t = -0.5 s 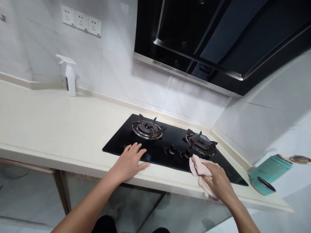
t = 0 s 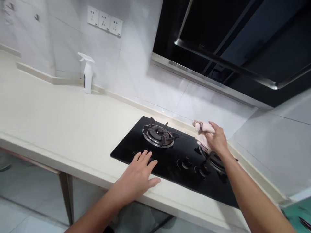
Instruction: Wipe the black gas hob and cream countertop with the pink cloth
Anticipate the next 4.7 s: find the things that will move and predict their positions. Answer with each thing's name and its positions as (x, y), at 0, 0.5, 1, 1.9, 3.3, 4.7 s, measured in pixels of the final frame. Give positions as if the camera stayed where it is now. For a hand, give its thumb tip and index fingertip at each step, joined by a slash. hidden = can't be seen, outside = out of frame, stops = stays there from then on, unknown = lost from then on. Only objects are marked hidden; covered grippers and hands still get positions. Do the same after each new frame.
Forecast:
pink cloth: (204, 135) (184, 141) (196, 155) (208, 165) (197, 192) outside
left hand: (158, 179)/(157, 162) (156, 180)/(157, 162) (157, 176)/(156, 160) (157, 174)/(156, 160) (157, 167)/(154, 157) (158, 169)/(154, 156)
right hand: (206, 132)/(209, 123) (180, 140)/(180, 136) (199, 157)/(194, 157) (213, 165)/(212, 166) (199, 196)/(199, 194) outside

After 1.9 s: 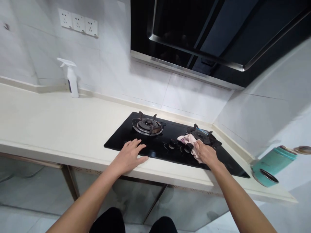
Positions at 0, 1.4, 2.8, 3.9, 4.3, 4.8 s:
pink cloth: (192, 145) (180, 165) (228, 228) (153, 192) (182, 198) (226, 208)
right hand: (195, 144)/(195, 146) (182, 168)/(182, 167) (246, 224)/(241, 218) (149, 190)/(162, 180) (168, 193)/(165, 184) (239, 196)/(239, 194)

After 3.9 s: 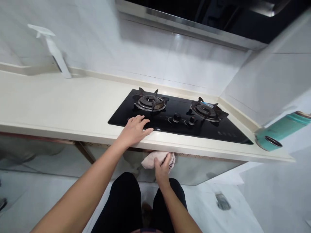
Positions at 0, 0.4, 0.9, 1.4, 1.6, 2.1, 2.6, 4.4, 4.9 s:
pink cloth: (158, 160) (185, 163) (223, 167) (223, 168) (205, 166) (161, 162) (113, 158) (139, 159) (130, 158)
left hand: (151, 129)/(149, 122) (151, 129)/(149, 121) (150, 127)/(147, 121) (152, 128)/(149, 121) (152, 129)/(150, 122) (129, 175)/(133, 172) (111, 168)/(104, 159) (127, 151)/(122, 155) unknown
right hand: (155, 158)/(167, 150) (172, 159)/(170, 153) (237, 158)/(236, 156) (226, 156)/(226, 152) unknown

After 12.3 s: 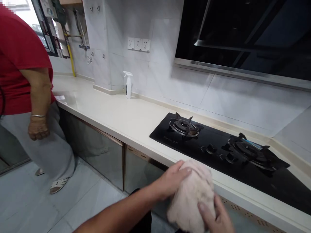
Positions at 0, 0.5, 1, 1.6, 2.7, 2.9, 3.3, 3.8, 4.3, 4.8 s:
pink cloth: (193, 196) (176, 147) (176, 151) (176, 152) (181, 146) (193, 159) (200, 158) (192, 153) (158, 136) (199, 160)
left hand: (191, 169)/(191, 171) (155, 129)/(152, 124) (156, 138)/(155, 127) (151, 133)/(150, 126) (137, 129)/(136, 125) (137, 129)/(137, 125) (137, 129)/(137, 126) (138, 129)/(137, 126) (137, 128)/(136, 125) (136, 126)/(136, 124)

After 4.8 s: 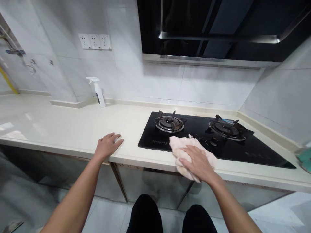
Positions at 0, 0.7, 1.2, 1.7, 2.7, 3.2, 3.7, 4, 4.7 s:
pink cloth: (190, 155) (196, 161) (191, 129) (198, 132) (179, 136) (209, 151) (248, 176) (300, 226) (268, 159)
right hand: (180, 159)/(179, 151) (189, 157)/(188, 154) (194, 119)/(194, 118) (194, 128)/(198, 127) (174, 141)/(176, 138) (210, 157)/(212, 158) (242, 174)/(239, 168) (294, 200)/(286, 198) (266, 152)/(267, 150)

